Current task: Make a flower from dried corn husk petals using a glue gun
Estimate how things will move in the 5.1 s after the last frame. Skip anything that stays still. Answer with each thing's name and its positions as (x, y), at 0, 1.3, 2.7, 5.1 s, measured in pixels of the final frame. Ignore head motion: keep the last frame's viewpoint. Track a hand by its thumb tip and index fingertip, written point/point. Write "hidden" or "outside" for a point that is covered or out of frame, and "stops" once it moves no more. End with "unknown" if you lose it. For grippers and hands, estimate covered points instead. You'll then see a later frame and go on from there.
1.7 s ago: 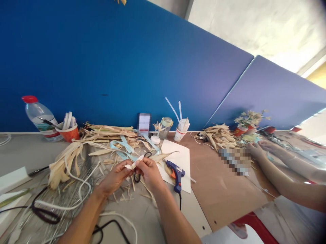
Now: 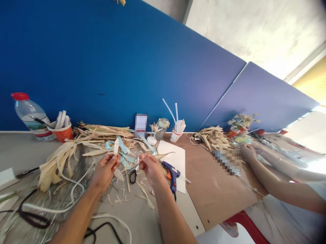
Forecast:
corn husk petal cluster: (116, 147) (105, 144) (117, 158) hidden
black-handled scissors: (134, 174) (134, 174) (134, 174) (139, 158)
pale corn husk strip: (119, 174) hidden (133, 163) hidden
left hand: (120, 156)/(118, 158) (107, 154)/(108, 155) (129, 163)/(125, 165) unknown

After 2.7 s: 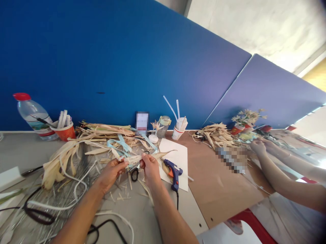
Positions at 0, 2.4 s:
black-handled scissors: (135, 172) (138, 156)

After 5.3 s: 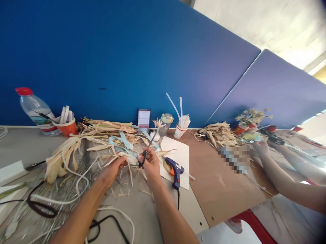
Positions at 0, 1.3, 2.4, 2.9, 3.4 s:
corn husk petal cluster: hidden (107, 152) (105, 158) stops
black-handled scissors: (146, 152) (133, 171) stops
pale corn husk strip: (131, 159) (121, 152) stops
right hand: (138, 157)/(142, 150) (131, 176)/(130, 172) (131, 175)/(128, 171) (131, 174)/(128, 173) (132, 174)/(129, 173)

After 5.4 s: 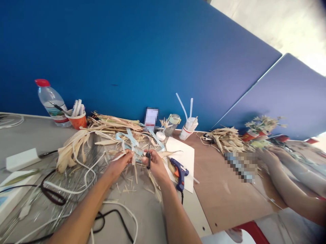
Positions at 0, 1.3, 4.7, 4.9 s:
corn husk petal cluster: (120, 157) (113, 153) stops
black-handled scissors: (148, 159) (154, 155) (151, 175) (152, 176)
pale corn husk strip: (137, 157) (133, 153) (130, 158) (130, 158)
left hand: (134, 152)/(131, 160) (130, 148)/(127, 153) (125, 149)/(124, 155) (126, 149)/(125, 156)
right hand: (142, 159)/(144, 152) (150, 154)/(150, 150) (146, 180)/(145, 177) (146, 180)/(145, 177)

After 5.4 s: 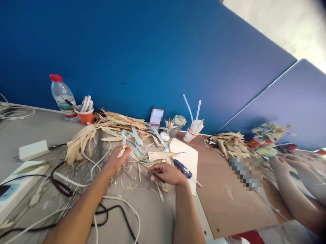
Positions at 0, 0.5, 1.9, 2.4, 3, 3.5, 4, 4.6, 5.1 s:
corn husk petal cluster: (122, 150) (122, 150) (129, 157) (131, 156) (129, 156) (132, 159) (133, 162) (127, 156) (125, 152)
black-handled scissors: (155, 175) (155, 175) (141, 169) (142, 164) (139, 164) (141, 160) stops
pale corn husk strip: (135, 157) (134, 157) (143, 156) (143, 154) (142, 154) (142, 152) stops
left hand: (132, 148)/(131, 154) (132, 148)/(129, 153) (139, 150)/(142, 152) (139, 149)/(140, 152) (138, 149)/(140, 152) (137, 150)/(139, 152) (138, 151)/(140, 152) (136, 149)/(138, 150) (136, 148)/(137, 153)
right hand: (150, 179)/(148, 176) (151, 180)/(147, 176) (141, 168)/(140, 167) (141, 165)/(142, 162) (139, 167)/(139, 166) (138, 170)/(138, 165) (138, 171)/(139, 167) (137, 166)/(138, 162) (132, 169)/(134, 161)

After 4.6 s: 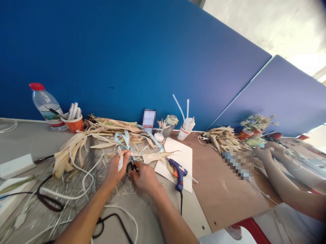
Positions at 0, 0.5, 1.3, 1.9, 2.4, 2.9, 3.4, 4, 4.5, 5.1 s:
corn husk petal cluster: (121, 161) (118, 158) (117, 152) (117, 152) (123, 156) (122, 154) (133, 154) (134, 153) (134, 151) (139, 160)
pale corn husk strip: (135, 155) (134, 156) (131, 156) (130, 155) (132, 161) (141, 157) (148, 158) (148, 155) (145, 157) (146, 157)
left hand: (129, 153)/(132, 154) (129, 153)/(131, 158) (125, 153)/(128, 152) (125, 153)/(128, 153) (129, 155)/(131, 154) (137, 155)/(138, 160) (140, 160)/(143, 162) (138, 159)/(138, 162) (134, 156)/(137, 159) (140, 160)/(137, 162)
right hand: (132, 171)/(133, 167) (127, 174)/(128, 166) (122, 183)/(125, 164) (123, 180)/(125, 167) (136, 159)/(132, 161) (141, 157)/(142, 156) (154, 151)/(154, 154) (151, 152)/(151, 156) (149, 153)/(149, 156) (147, 154)/(148, 157)

